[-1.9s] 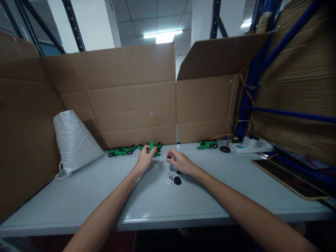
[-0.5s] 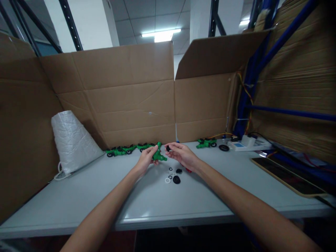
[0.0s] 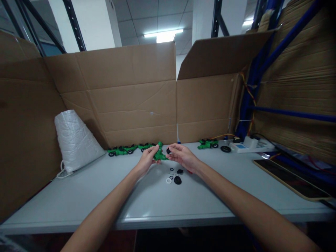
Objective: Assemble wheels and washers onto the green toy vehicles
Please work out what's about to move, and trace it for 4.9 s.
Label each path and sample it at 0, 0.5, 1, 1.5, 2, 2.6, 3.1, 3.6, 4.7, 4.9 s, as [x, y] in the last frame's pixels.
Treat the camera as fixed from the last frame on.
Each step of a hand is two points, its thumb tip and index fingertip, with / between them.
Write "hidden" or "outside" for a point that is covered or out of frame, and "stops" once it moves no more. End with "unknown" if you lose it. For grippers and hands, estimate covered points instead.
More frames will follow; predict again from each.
left hand: [160, 146]/[161, 152] [161, 148]/[163, 151] [165, 153]/[163, 152] [164, 152]/[161, 152] [165, 153]/[161, 153] [167, 152]/[162, 155] [168, 154]/[162, 156] [169, 156]/[163, 154] [165, 153]/[159, 154] [165, 152]/[160, 154]
right hand: [170, 148]/[169, 149] [170, 148]/[170, 149] [168, 149]/[169, 150] [167, 151]/[168, 150] [167, 151]/[169, 155] [168, 151]/[172, 156] stops

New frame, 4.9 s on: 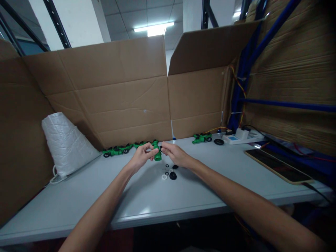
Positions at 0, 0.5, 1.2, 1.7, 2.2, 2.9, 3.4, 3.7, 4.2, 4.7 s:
left hand: [159, 150]/[154, 152] [159, 150]/[160, 154] [161, 152]/[163, 152] [160, 150]/[159, 154] [160, 150]/[158, 153] [159, 148]/[159, 152] [161, 148]/[160, 152] [161, 149]/[159, 153] [160, 149]/[160, 154] [154, 145]/[155, 150]
right hand: [162, 150]/[167, 154] [160, 153]/[166, 157] [161, 148]/[161, 149] [160, 149]/[162, 152] [160, 149]/[164, 152] [162, 148]/[162, 151] [162, 147]/[165, 150] [162, 148]/[165, 151] [162, 149]/[160, 151] [164, 149]/[163, 146]

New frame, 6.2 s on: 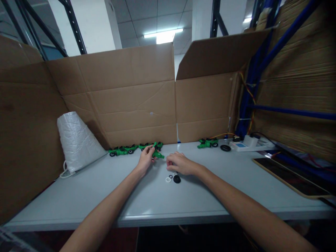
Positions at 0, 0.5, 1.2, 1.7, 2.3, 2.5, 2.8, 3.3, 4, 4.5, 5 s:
left hand: [156, 147]/[155, 146] [155, 146]/[154, 145] [152, 145]/[150, 144] [153, 145]/[151, 144] [154, 145]/[152, 144] [154, 145]/[152, 144] [154, 145]/[152, 144] [155, 146]/[153, 144] [153, 144]/[150, 142] [152, 144]/[150, 142] [159, 150]/[156, 146]
right hand: [168, 167]/[169, 167] [168, 167]/[170, 167] [169, 164]/[170, 165] [169, 165]/[171, 164] [170, 164]/[172, 164] [171, 165]/[172, 165] [171, 164]/[171, 166] [172, 163]/[171, 164] [171, 162]/[170, 164] [171, 161]/[170, 163] [169, 157]/[169, 158]

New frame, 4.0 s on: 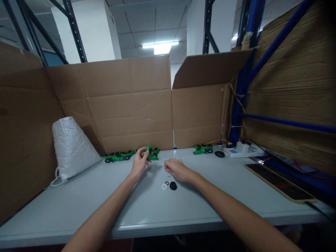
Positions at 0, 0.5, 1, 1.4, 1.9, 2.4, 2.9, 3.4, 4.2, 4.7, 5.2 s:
green toy vehicle body: [149, 155] [149, 155] [156, 161] [157, 160] [159, 163] [157, 162] [162, 169] [163, 172] stops
small black plastic toy part: hidden hidden [156, 157] [156, 156] [160, 159] [159, 159] [162, 165] hidden hidden hidden hidden
left hand: [150, 151]/[147, 149] [149, 150]/[147, 149] [156, 157]/[153, 153] [157, 157]/[154, 153] [161, 161]/[158, 158] [161, 163]/[156, 159] [164, 171]/[159, 166] [166, 175]/[159, 171] [166, 175]/[160, 171] [166, 174]/[159, 172] [164, 168]/[162, 166]
right hand: [167, 169]/[167, 171] [168, 168]/[167, 171] [166, 164]/[165, 165] [166, 159]/[165, 160] [166, 157]/[164, 158] [166, 157]/[165, 156] [167, 155]/[166, 158] [163, 164]/[160, 167] [162, 166]/[160, 169] [163, 166]/[160, 168] [170, 155]/[168, 157]

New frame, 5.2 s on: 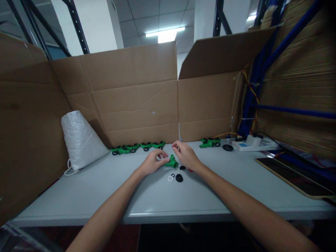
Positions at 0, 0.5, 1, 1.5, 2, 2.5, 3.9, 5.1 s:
purple-handled screwdriver: hidden [181, 157] [181, 155] [178, 138] [168, 142] [170, 141] [165, 143] [163, 144]
right hand: [175, 148]/[173, 149] [180, 147]/[181, 149] [181, 154]/[183, 153] [178, 138]/[176, 136] [167, 142]/[166, 141] [168, 141]/[167, 141] [164, 143]/[165, 144] [163, 142]/[161, 143]

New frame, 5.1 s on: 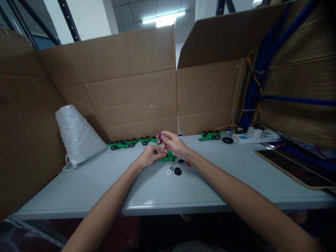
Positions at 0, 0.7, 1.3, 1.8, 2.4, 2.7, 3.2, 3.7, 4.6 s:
right hand: [161, 136]/[159, 138] [160, 136]/[159, 137] [159, 136]/[158, 138] [160, 136]/[158, 138] [160, 137]/[158, 138] [159, 139]/[162, 138] [159, 138]/[157, 139] [156, 142]/[158, 139] [159, 138]/[163, 137]

